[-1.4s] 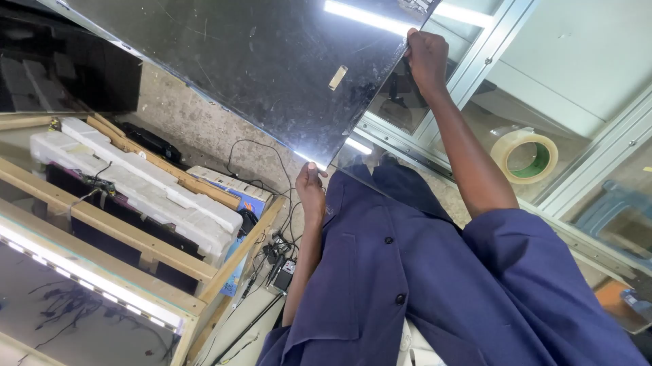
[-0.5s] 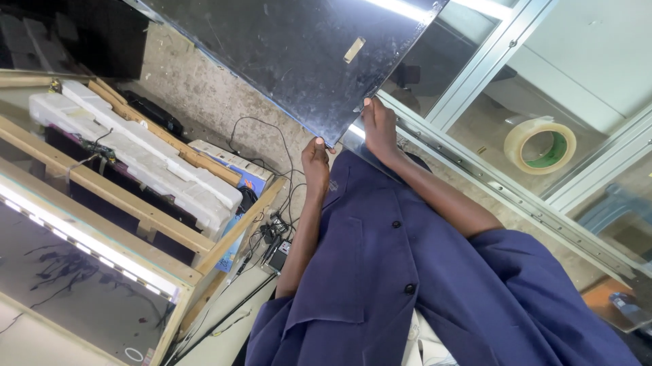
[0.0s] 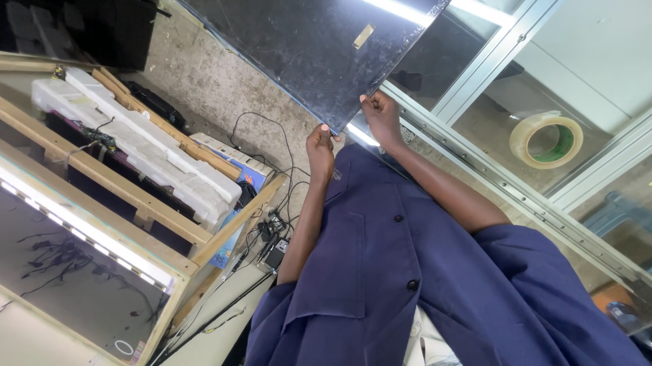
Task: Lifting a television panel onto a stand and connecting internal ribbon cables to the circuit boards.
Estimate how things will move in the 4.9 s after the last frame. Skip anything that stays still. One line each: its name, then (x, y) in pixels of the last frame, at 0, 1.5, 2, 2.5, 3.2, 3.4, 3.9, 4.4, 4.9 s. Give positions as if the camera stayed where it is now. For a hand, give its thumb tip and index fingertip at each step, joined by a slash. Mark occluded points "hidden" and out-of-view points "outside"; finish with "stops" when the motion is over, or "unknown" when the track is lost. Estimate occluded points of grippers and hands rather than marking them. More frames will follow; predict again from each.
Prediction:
black flat-screen television panel: (304, 20) outside stops
left hand: (323, 128)/(338, 136) (288, 231)/(258, 173) (162, 257)/(171, 193) (131, 220)/(111, 181) outside/(11, 55) outside/(2, 22) outside outside outside
right hand: (365, 98)/(366, 114) (304, 216)/(276, 187) (177, 177)/(174, 142) (113, 194)/(100, 178) outside outside outside (87, 27)/(100, 20) (264, 131)/(269, 128)

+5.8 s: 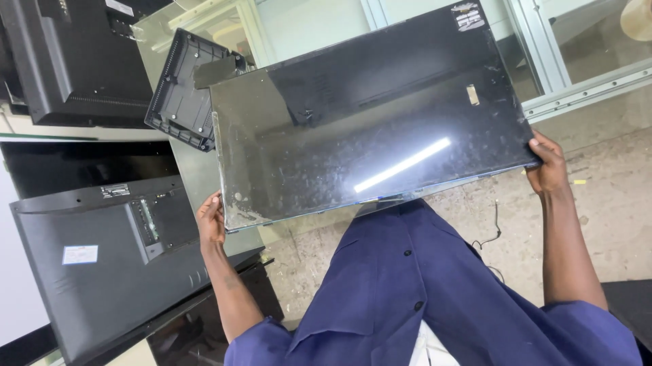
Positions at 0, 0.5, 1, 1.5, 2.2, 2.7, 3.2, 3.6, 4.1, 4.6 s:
black flat-screen television panel: (372, 117) (375, 115) (378, 125) (382, 123) (377, 128) (372, 130) (360, 63) (361, 52) (374, 90) (385, 95)
narrow green circuit board strip: hidden hidden hidden hidden hidden (376, 125) (328, 29) (318, 8) (342, 43) (391, 5)
green main circuit board: hidden hidden hidden hidden hidden hidden (306, 113) (299, 100) (318, 126) (335, 104)
left hand: (218, 198)/(222, 191) (212, 199)/(213, 192) (211, 211)/(214, 205) (208, 218)/(208, 205) (218, 224)/(201, 207) (159, 197)/(148, 174) (140, 127)/(123, 121) (93, 107)/(116, 113) (353, 79)/outside (387, 44)/outside
right hand: (529, 143)/(519, 126) (550, 128)/(537, 110) unknown

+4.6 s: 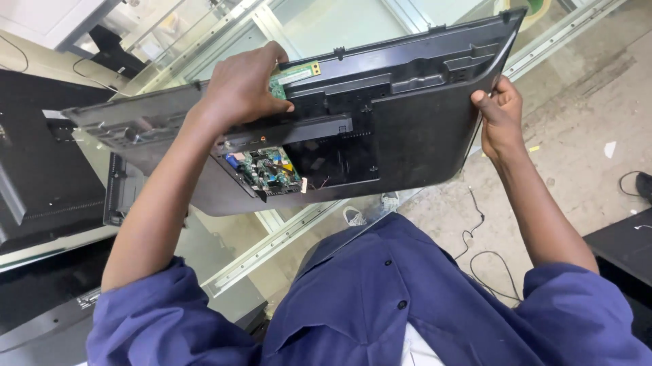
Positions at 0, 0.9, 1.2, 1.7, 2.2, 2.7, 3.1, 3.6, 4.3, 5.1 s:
black flat-screen television panel: (321, 137) (370, 179) (377, 184) (399, 168) (411, 151) (397, 135) (396, 136) (393, 135) (383, 136) (379, 137)
narrow green circuit board strip: (283, 79) (390, 116) (397, 121) (432, 113) (464, 126) (453, 145) (446, 147) (436, 158) (415, 172) (419, 172)
green main circuit board: (265, 171) (354, 158) (366, 164) (410, 150) (441, 108) (442, 105) (436, 107) (435, 118) (423, 129) (426, 131)
left hand: (291, 110)/(281, 61) (389, 131)/(396, 111) (395, 136)/(405, 117) (426, 127)/(438, 111) (445, 130)/(466, 120) (438, 149)/(450, 153) (429, 154)/(443, 161) (434, 167)/(439, 170) (407, 183)/(409, 191) (401, 184)/(410, 193)
right hand: (475, 93)/(479, 80) (496, 186)/(499, 194) (498, 194)/(499, 201) (504, 212)/(493, 212) (469, 245)/(463, 239) (397, 273)/(390, 275) (431, 275)/(426, 267) (398, 280)/(402, 279) (355, 285)/(349, 274) (353, 281)/(344, 264)

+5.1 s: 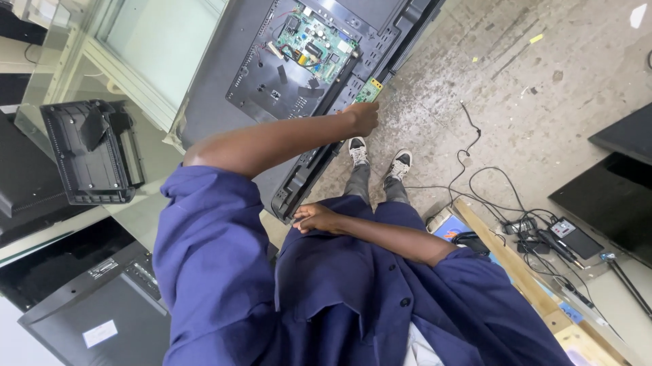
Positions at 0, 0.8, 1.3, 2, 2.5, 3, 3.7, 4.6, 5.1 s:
black flat-screen television panel: (290, 66) (273, 82) (299, 101) stops
narrow green circuit board strip: (364, 100) (362, 101) (362, 99) (359, 105) (351, 120) (348, 123) (342, 124) stops
green main circuit board: (314, 46) (311, 54) (320, 73) stops
left hand: (344, 117)/(359, 126) (338, 122)/(352, 127) (341, 124)/(352, 130) (357, 145)/(361, 141) (349, 152)/(347, 148) (342, 153)/(341, 150) (321, 156)/(335, 152) (314, 173)/(322, 170) (307, 182)/(315, 177)
right hand: (297, 229)/(292, 213) (363, 145)/(360, 142) (373, 129)/(373, 126) (365, 104)/(367, 112) (364, 108)/(366, 115) (361, 110)/(362, 117) (356, 113)/(356, 119) stops

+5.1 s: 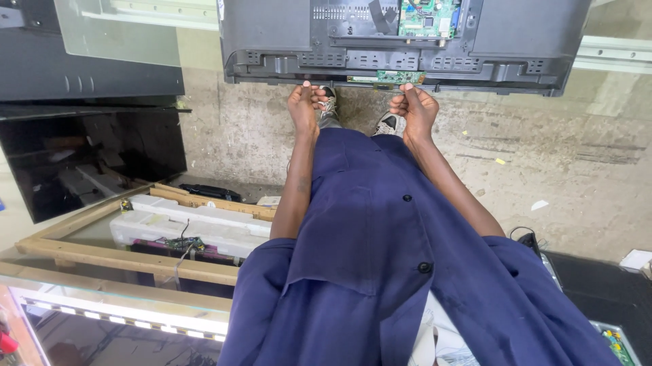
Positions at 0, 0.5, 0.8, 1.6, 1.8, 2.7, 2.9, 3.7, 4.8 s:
black flat-screen television panel: (397, 16) (397, 16) (397, 16) (397, 16) (397, 16) (397, 16) (397, 16) (397, 16) (391, 4)
left hand: (306, 83)/(316, 86) (304, 80)/(315, 86) (304, 78)/(315, 86) (323, 84)/(333, 94) (355, 90)/(362, 98) (333, 86)/(343, 90) (321, 78)/(317, 77) (340, 69)/(319, 63) (302, 78)/(289, 72)

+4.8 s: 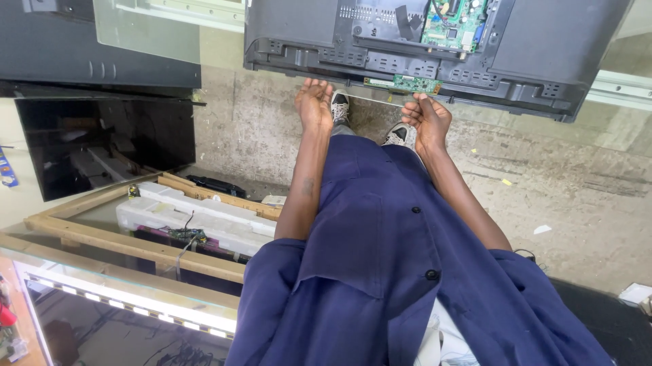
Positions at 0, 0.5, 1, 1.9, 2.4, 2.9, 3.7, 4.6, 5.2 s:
narrow green circuit board strip: (403, 84) (400, 76) (399, 80) (396, 89) (393, 101) stops
green main circuit board: (454, 24) (454, 24) (454, 24) (454, 24) (454, 24) (454, 24) (454, 24) (422, 0) outside
left hand: (323, 86)/(310, 78) (339, 75)/(322, 64) (373, 88)/(375, 73) (370, 87)/(374, 80) (368, 96)/(373, 91) (367, 103)/(373, 93) outside (153, 238)/(146, 228) (161, 169)/(157, 156)
right hand: (424, 95)/(415, 94) (419, 86)/(411, 89) (422, 91)/(414, 98) (433, 102)/(433, 95) (422, 119)/(429, 99) (427, 122)/(434, 105) (403, 151)/(400, 134) (424, 22)/(425, 23) outside

